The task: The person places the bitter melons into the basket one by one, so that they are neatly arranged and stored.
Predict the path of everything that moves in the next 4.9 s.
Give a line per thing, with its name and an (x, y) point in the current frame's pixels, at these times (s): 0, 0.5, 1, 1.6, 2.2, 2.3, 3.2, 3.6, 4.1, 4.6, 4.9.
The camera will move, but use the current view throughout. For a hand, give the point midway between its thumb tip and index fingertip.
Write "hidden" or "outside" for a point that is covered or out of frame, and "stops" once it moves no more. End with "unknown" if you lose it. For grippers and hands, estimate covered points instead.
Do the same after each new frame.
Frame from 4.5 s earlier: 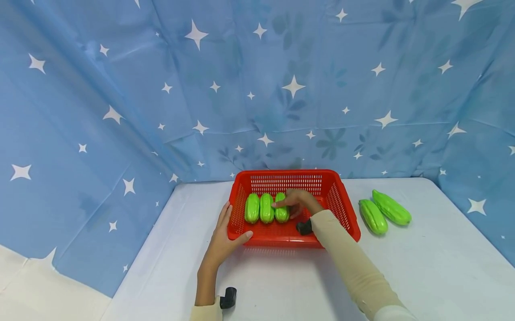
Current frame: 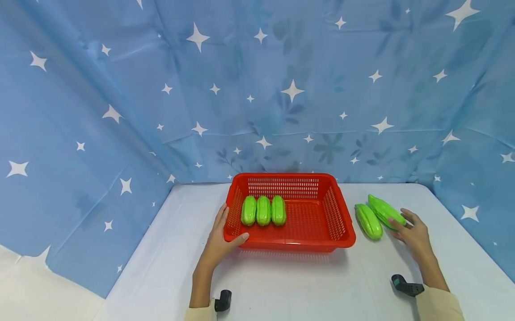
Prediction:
green bitter melon: (386, 212) (387, 212) (392, 210) (397, 208) (407, 204) (406, 205) (395, 198) (363, 187) (326, 181) (306, 194) (300, 200)
right hand: (404, 215) (402, 217) (406, 216) (413, 213) (421, 213) (421, 213) (403, 200) (370, 189) (335, 178) (311, 189) (303, 195)

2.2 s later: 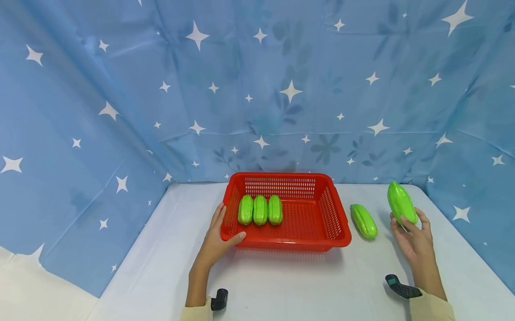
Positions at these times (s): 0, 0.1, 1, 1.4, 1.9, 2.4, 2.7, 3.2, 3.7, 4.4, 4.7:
green bitter melon: (402, 204) (401, 205) (390, 198) (359, 187) (323, 181) (303, 194) (297, 199) (292, 207) stops
right hand: (415, 214) (415, 214) (398, 200) (366, 189) (332, 178) (308, 189) (300, 195) (295, 202) (292, 208) stops

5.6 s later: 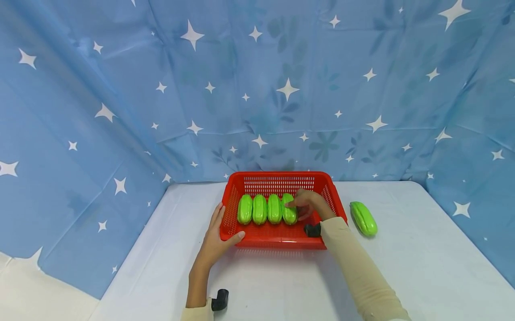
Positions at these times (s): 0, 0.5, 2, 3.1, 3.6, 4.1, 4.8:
green bitter melon: (364, 218) (364, 218) (364, 218) (363, 218) (361, 218) (365, 210) (351, 184)
right hand: (293, 205) (293, 206) (377, 195) (375, 219) (378, 220) (379, 213) (362, 189)

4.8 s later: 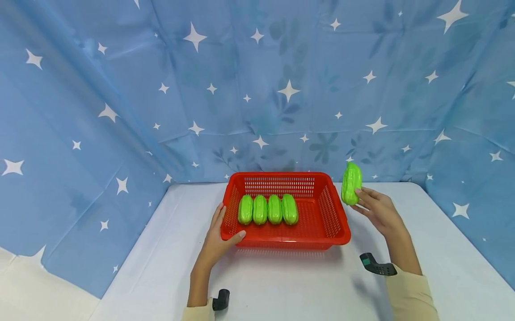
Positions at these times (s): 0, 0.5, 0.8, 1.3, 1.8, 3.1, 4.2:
green bitter melon: (352, 184) (321, 185) (310, 190) (307, 199) (305, 207) stops
right hand: (362, 189) (330, 189) (318, 193) (313, 205) (311, 210) (311, 209) (311, 201)

